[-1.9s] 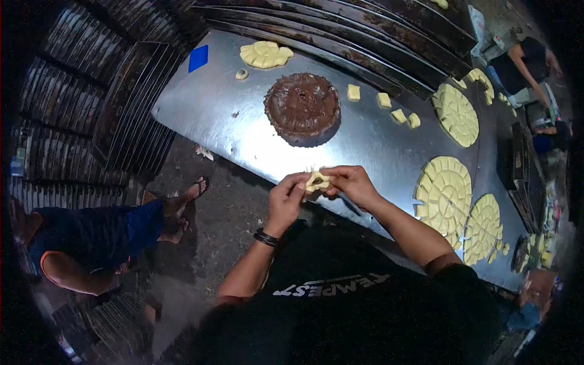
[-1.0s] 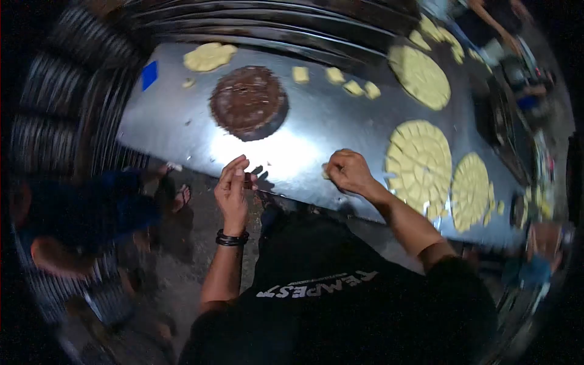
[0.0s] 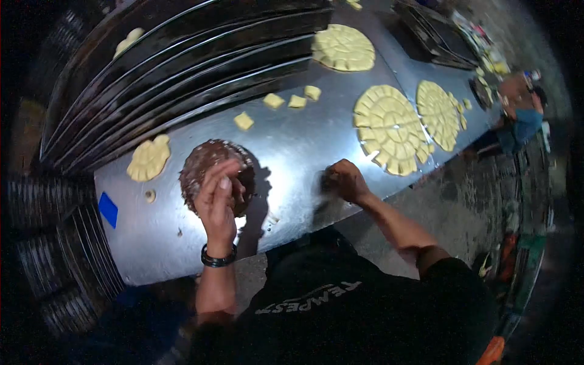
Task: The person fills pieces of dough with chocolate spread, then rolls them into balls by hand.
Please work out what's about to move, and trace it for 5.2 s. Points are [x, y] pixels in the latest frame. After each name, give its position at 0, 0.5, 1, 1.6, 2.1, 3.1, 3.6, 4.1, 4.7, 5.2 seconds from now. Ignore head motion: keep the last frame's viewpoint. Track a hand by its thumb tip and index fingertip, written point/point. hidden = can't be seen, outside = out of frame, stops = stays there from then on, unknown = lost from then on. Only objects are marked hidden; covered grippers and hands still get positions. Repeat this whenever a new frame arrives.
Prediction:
yellow dough piece: [321, 160] [318, 143] stops
yellow dough piece: [297, 102] [294, 102] [325, 204] [273, 206] [231, 207] [312, 206] [283, 218] [325, 198] [320, 196] [307, 192]
left hand: [223, 179]/[233, 167] [280, 250]/[281, 234] [308, 202]/[295, 198] [224, 256]/[224, 237] [201, 261]/[202, 238] [298, 218]/[298, 210] [273, 225]/[271, 217] [328, 215]/[321, 197] [331, 212]/[321, 196] [289, 204]/[298, 188]
right hand: [328, 177]/[331, 172] [295, 104]/[297, 95] [326, 207]/[321, 197] [253, 208]/[235, 210] [230, 204]/[221, 203] [327, 194]/[315, 196] [295, 215]/[286, 209] [336, 192]/[327, 187] [328, 196]/[323, 192] [315, 192]/[310, 185]

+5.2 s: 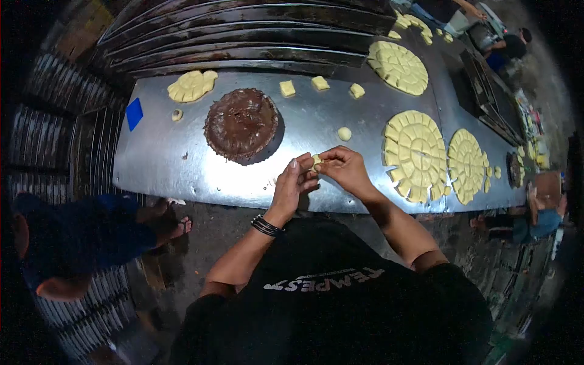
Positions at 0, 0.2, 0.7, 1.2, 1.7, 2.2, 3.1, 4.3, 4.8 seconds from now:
yellow dough piece: [315, 163] [341, 165] [349, 158] [356, 152] [362, 145] [356, 134] stops
yellow dough piece: [357, 91] [357, 91] [357, 91] [357, 91] [357, 91] [356, 91] [306, 193] [351, 178] [352, 185]
left hand: [293, 160]/[308, 156] [303, 164]/[312, 160] [275, 201]/[286, 191] [267, 185]/[281, 177] [303, 123]/[322, 135] [303, 154]/[314, 155] [272, 175]/[256, 162] [342, 176]/[344, 173] [350, 193]/[351, 181]
right hand: [322, 165]/[321, 158] [346, 172]/[344, 170] [342, 186]/[337, 182] [356, 176]/[354, 172] [357, 136]/[360, 141] [362, 92]/[365, 93] [305, 193]/[284, 185] [366, 175]/[353, 169] [357, 181]/[351, 172]

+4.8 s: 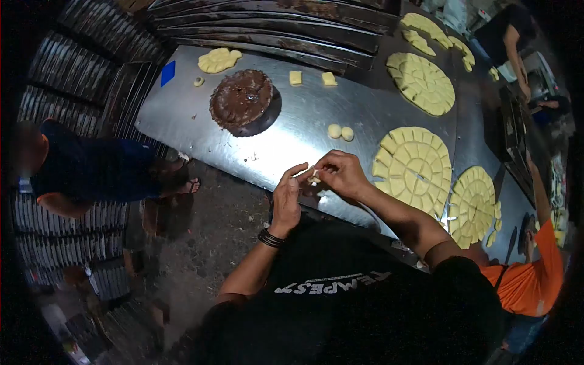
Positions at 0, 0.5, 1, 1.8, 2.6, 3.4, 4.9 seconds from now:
yellow dough piece: [315, 177] [315, 176] [308, 177] [310, 174] hidden [339, 190] [338, 120]
yellow dough piece: [328, 79] [328, 79] [328, 79] [328, 79] [328, 79] [328, 79] [286, 185]
left hand: [295, 178]/[311, 170] [278, 171]/[298, 169] [275, 170]/[299, 169] [281, 168]/[307, 169] [252, 171]/[271, 169] [237, 166]/[256, 161] [234, 163]/[242, 150]
right hand: [320, 174]/[317, 163] [319, 176]/[317, 170] [318, 176]/[313, 172] [320, 183]/[313, 177] [322, 198]/[320, 195] [335, 191]/[336, 183] [251, 177]/[243, 167]

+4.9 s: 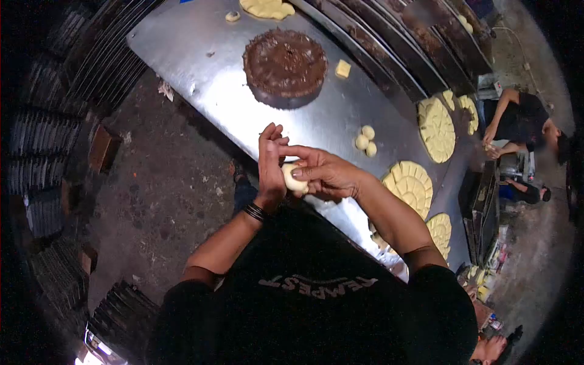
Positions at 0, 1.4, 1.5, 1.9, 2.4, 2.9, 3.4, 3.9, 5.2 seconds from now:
yellow dough piece: [362, 142] [362, 142] [362, 142] [362, 142] [362, 142] [362, 142] [362, 142] [362, 142] outside
yellow dough piece: [371, 149] [371, 149] [371, 149] [371, 149] [371, 149] [371, 149] [371, 149] [371, 149] outside
yellow dough piece: [368, 133] [368, 133] [368, 133] [368, 133] [368, 133] [368, 133] [368, 133] [368, 133] outside
yellow dough piece: [295, 177] [320, 186] [324, 184] [304, 174] [326, 158] [336, 170] [343, 180] [350, 188] hidden
left hand: [266, 140]/[272, 124] [311, 186]/[320, 178] [323, 189]/[329, 180] [300, 167]/[305, 166] [329, 174]/[334, 161] [267, 145]/[276, 132] [293, 94]/[305, 96] [365, 98]/[364, 116] outside
right hand: [296, 172]/[278, 150] [345, 194]/[325, 169] [347, 194]/[330, 169] [327, 176]/[318, 164] [337, 170]/[337, 159] [329, 191]/[330, 186] [341, 193]/[342, 192] [360, 175]/[362, 176] outside

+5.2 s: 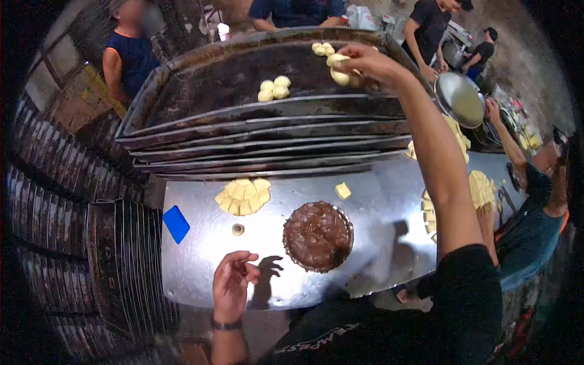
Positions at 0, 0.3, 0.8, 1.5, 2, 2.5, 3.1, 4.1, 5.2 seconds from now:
yellow dough piece: [343, 191] [343, 191] [356, 204] [366, 286] [328, 256] [392, 257] [386, 264] hidden [384, 210]
left hand: [227, 263]/[247, 254] [231, 276]/[249, 265] [361, 282]/[363, 270] [334, 296]/[330, 278] [299, 290]/[300, 273] [389, 263]/[390, 256] [392, 271]/[390, 260] [327, 295]/[326, 284] [190, 232]/[184, 229]
right hand: [335, 69]/[335, 67] [357, 105]/[358, 102] [360, 207]/[361, 200] [372, 292]/[352, 289] [328, 257]/[318, 254] [406, 254]/[389, 249] [394, 259]/[388, 253] [394, 227]/[393, 225] [387, 213]/[390, 197]

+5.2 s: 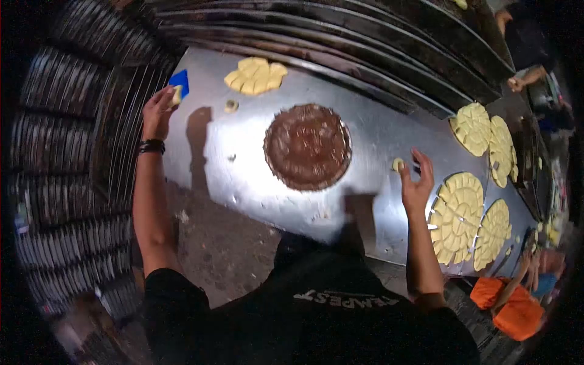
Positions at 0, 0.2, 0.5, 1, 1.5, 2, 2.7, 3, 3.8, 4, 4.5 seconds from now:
yellow dough piece: [174, 96] [265, 194] [347, 263] [292, 187] [300, 171] [384, 242] [385, 223] [389, 227] [397, 217] [399, 214] [416, 163]
left hand: [174, 90]/[173, 88] [243, 173]/[259, 167] [336, 244]/[335, 247] [249, 207]/[265, 186] [238, 192]/[254, 170] [370, 241]/[375, 238] [378, 253]/[385, 244] [358, 234]/[365, 227] [262, 223]/[267, 209] [222, 133]/[227, 127] [228, 74]/[224, 75]
right hand: [399, 167]/[411, 151] [360, 216]/[358, 186] [347, 268]/[338, 243] [297, 194]/[284, 181] [307, 170]/[298, 153] [397, 245]/[386, 228] [388, 230]/[388, 223] [390, 236]/[390, 231] [401, 213]/[403, 207] [398, 212]/[402, 208] [417, 156]/[418, 159]

